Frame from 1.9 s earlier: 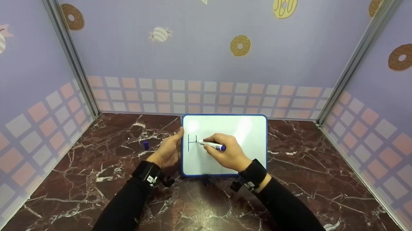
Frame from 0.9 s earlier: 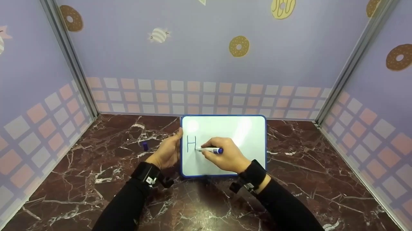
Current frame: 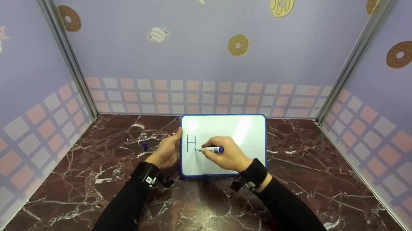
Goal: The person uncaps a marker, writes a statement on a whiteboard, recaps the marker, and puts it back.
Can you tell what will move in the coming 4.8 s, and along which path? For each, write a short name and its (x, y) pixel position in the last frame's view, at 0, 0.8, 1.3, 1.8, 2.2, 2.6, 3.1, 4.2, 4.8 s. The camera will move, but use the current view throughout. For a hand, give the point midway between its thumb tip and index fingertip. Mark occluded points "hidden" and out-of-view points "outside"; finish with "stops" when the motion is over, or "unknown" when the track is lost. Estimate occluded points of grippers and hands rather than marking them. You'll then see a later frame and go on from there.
white marker with blue end: (210, 150) (215, 144) (213, 144) (214, 144) (216, 143) (219, 141) (218, 141) (214, 144) (215, 146)
right hand: (200, 148) (205, 142) (205, 142) (205, 142) (207, 141) (209, 140) (208, 139) (204, 143) (205, 146)

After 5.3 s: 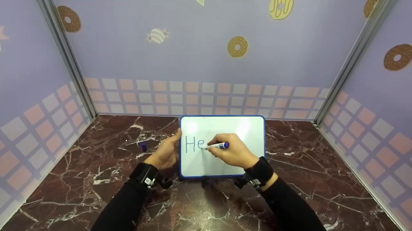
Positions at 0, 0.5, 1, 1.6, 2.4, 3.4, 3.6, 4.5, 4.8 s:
white marker with blue end: (215, 146) (216, 146) (218, 145) (223, 139) (222, 138) (222, 141) (221, 142) stops
right hand: (206, 146) (206, 146) (207, 144) (213, 137) (212, 135) (212, 140) (212, 141) (211, 144) (211, 145)

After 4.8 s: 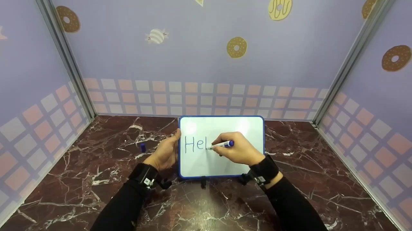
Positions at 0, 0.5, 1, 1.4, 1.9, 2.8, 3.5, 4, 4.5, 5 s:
white marker with blue end: (220, 145) (220, 146) (221, 146) (224, 142) (227, 137) (225, 138) (224, 138) (224, 139) (224, 141) (223, 143)
right hand: (210, 146) (211, 146) (211, 146) (214, 141) (217, 135) (215, 136) (215, 136) (215, 139) (214, 141) (214, 142)

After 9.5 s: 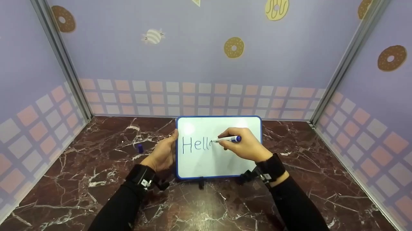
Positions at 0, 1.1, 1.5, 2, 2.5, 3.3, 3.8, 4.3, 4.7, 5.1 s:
white marker with blue end: (227, 139) (229, 140) (228, 141) (227, 142) (225, 143) (225, 142) (225, 142) (230, 138) (234, 138) (235, 140)
right hand: (216, 139) (219, 140) (218, 141) (216, 142) (216, 142) (215, 142) (215, 141) (220, 138) (224, 137) (225, 139)

